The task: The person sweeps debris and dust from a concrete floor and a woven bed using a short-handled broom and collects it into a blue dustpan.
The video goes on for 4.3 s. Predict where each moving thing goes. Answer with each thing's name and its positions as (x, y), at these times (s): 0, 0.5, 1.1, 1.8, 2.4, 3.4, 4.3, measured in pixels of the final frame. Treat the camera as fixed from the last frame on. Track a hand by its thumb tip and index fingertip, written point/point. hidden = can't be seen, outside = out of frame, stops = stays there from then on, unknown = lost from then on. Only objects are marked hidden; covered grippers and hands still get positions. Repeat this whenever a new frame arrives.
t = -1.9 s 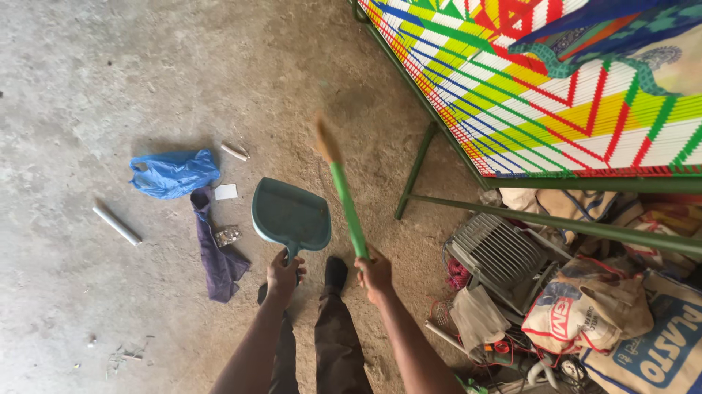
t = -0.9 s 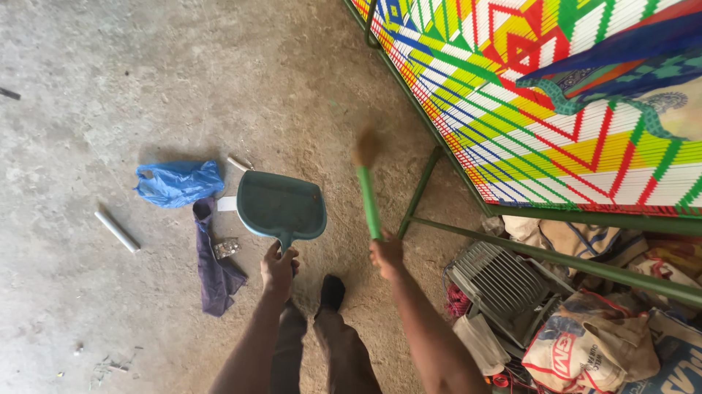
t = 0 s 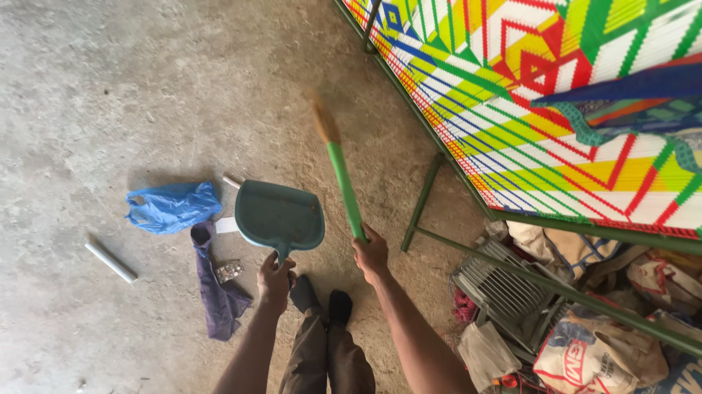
grass broom with green handle: (339, 166) (345, 191) (361, 181) (418, 183) (289, 170) (361, 97) (300, 89)
blue plastic dustpan: (279, 218) (272, 217) (255, 217) (260, 215) (238, 212) (262, 166) (271, 150)
left hand: (291, 261)/(288, 252) (284, 260)/(282, 250) (271, 258)/(271, 251) (272, 255)/(274, 249) (255, 252)/(254, 244) (279, 206)/(277, 201) (293, 183)/(289, 179)
right hand: (355, 243)/(365, 223) (354, 252)/(362, 236) (369, 241)/(377, 223) (407, 225)/(408, 220) (314, 246)/(319, 223) (372, 162)/(381, 146) (349, 148)/(350, 132)

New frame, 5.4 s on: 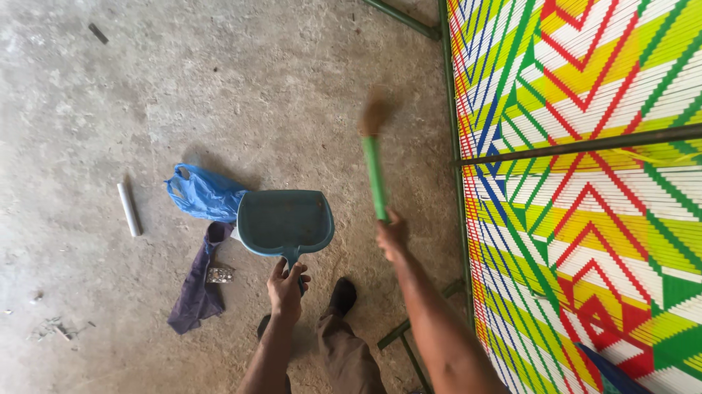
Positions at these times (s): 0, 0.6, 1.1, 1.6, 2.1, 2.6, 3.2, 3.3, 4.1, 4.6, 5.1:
grass broom with green handle: (372, 160) (354, 194) (384, 225) (337, 264) (335, 287) (332, 280) (329, 275) (321, 263) (344, 287) (277, 272) (360, 349)
blue plastic dustpan: (285, 223) (253, 228) (225, 255) (210, 270) (208, 281) (196, 279) (233, 275) (234, 275) (228, 280) (217, 283) (235, 298)
left hand: (298, 264)/(291, 254) (272, 273)/(264, 258) (240, 301)/(236, 286) (209, 321)/(211, 301) (199, 332)/(203, 311) (194, 327)/(197, 315) (221, 327)/(223, 305) (221, 326)/(222, 304) (218, 331)/(220, 308) (207, 335)/(209, 311) (222, 349)/(226, 325)
right hand: (378, 221)/(387, 207) (361, 261)/(372, 242) (366, 286)/(375, 273) (313, 339)/(327, 323) (303, 339)/(316, 328) (287, 355)/(312, 336) (305, 346)/(323, 327) (293, 346)/(313, 327) (303, 359)/(322, 344) (262, 344)/(281, 322) outside/(343, 389)

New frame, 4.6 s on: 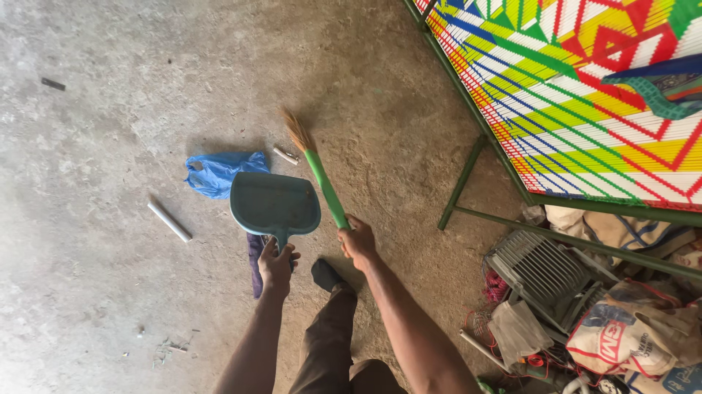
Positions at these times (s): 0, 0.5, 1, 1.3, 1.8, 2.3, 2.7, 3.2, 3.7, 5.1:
grass broom with green handle: (319, 173) (423, 208) (351, 234) (385, 279) (418, 293) (454, 274) (472, 255) (450, 228) (452, 267) (452, 225)
blue plastic dustpan: (275, 205) (297, 208) (288, 239) (292, 270) (308, 278) (331, 251) (324, 218) (345, 138) (396, 150) (325, 234)
left hand: (291, 246)/(282, 233) (310, 251)/(303, 237) (301, 284)/(296, 270) (301, 313)/(296, 296) (306, 320)/(300, 302) (322, 294)/(318, 273) (324, 262)/(309, 237) (376, 162)/(384, 159) (417, 181)/(425, 196) (329, 266)/(315, 255)
right hand: (339, 233)/(346, 214) (415, 261)/(425, 248) (365, 304)/(370, 280) (394, 343)/(403, 319) (414, 354)/(427, 336) (434, 352)/(451, 334) (470, 373)/(488, 342) outside/(547, 370) outside/(485, 352) (450, 278)/(454, 282)

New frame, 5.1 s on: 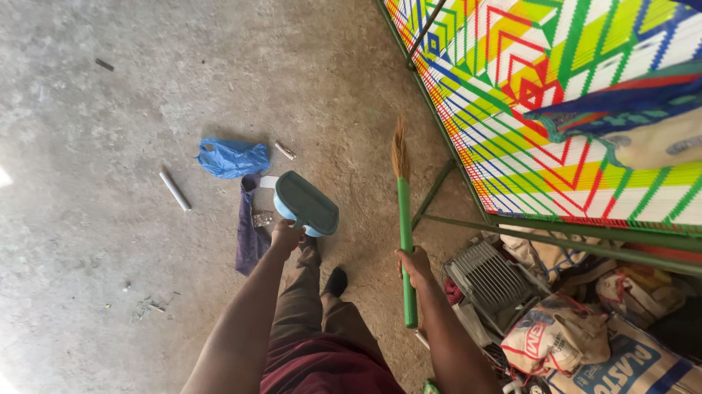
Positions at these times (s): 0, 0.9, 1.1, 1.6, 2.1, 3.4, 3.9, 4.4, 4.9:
grass broom with green handle: (404, 208) (380, 168) (329, 162) (319, 148) (307, 118) (394, 181) (408, 190) (433, 164) (401, 173)
blue plastic dustpan: (305, 205) (300, 187) (292, 191) (283, 181) (298, 80) outside outside outside (291, 58)
tiny pale bit of debris: hidden hidden hidden hidden hidden outside (252, 6) (233, 67) (304, 158)
left hand: (304, 229)/(295, 221) (298, 211)/(292, 207) (292, 215)/(285, 212) (294, 205)/(287, 198) (297, 103)/(311, 118) (300, 9)/outside (249, 12)/(252, 19) (226, 82)/(230, 86) (294, 161)/(295, 161)
right hand: (397, 250)/(401, 254) (374, 189)/(380, 187) (338, 190)/(343, 181) (345, 191)/(345, 180) (357, 179)/(355, 170) (355, 118)/(365, 60) (382, 134)/(393, 94) (412, 113)/(426, 92) (361, 118)/(366, 110)

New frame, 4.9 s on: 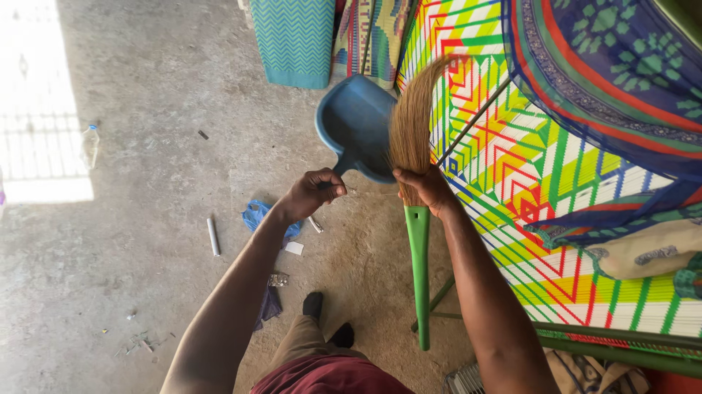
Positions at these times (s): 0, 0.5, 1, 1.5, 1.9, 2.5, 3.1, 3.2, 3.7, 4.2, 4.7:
grass broom with green handle: (417, 219) (423, 234) (420, 242) (418, 241) (417, 240) (418, 235) (411, 213) (409, 212) (382, 172) (398, 234) (401, 312)
blue plastic dustpan: (360, 129) (366, 158) (362, 166) (360, 164) (364, 162) (339, 172) (377, 173) (376, 175) (342, 134) (304, 195) (271, 221)
tiny pale bit of debris: (351, 192) (292, 84) (359, 170) hidden hidden hidden hidden hidden hidden hidden hidden
left hand: (344, 191)/(344, 194) (290, 93)/(289, 105) (345, 165)/(344, 163) (337, 145)/(342, 124) (341, 193)/(328, 192) (356, 223)/(339, 211) (406, 230)/(384, 217) (404, 229)/(384, 218) (383, 178)/(360, 174) (329, 234)/(317, 231) (280, 259)/(274, 263)
right hand: (395, 173)/(399, 172) (399, 190)/(403, 195) (394, 200)/(398, 205) (393, 199)/(397, 203) (394, 198)/(398, 202) (418, 184)/(421, 187) (423, 153)/(429, 157) (423, 155)/(447, 154) (361, 291)/(362, 278) (386, 299)/(390, 295) (377, 345)/(387, 341)

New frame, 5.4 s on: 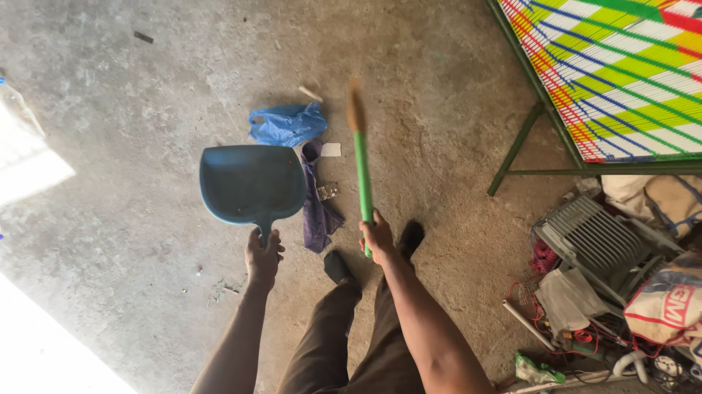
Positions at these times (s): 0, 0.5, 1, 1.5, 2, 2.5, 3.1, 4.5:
grass broom with green handle: (361, 162) (377, 193) (424, 179) (376, 148) (354, 137) (415, 123) (479, 87) (365, 34)
blue plastic dustpan: (252, 186) (255, 185) (274, 172) (275, 168) (287, 146) (309, 146) (321, 117) (310, 20)
small rolled paper scrap: (310, 94) (293, 61) (293, 61) (293, 61) (293, 61) (293, 61) (293, 61) hidden
left hand: (276, 231)/(270, 226) (284, 234)/(276, 228) (302, 222)/(292, 216) (306, 215)/(296, 211) (310, 185)/(311, 192) (326, 186)/(328, 189) (338, 158)/(337, 160) (332, 59)/(333, 69)
right hand: (362, 224)/(366, 212) (371, 244)/(376, 235) (412, 232)/(417, 222) (373, 217)/(381, 201) (370, 194)/(373, 180) (417, 175)/(423, 166) (468, 136)/(471, 132) (396, 89)/(396, 79)

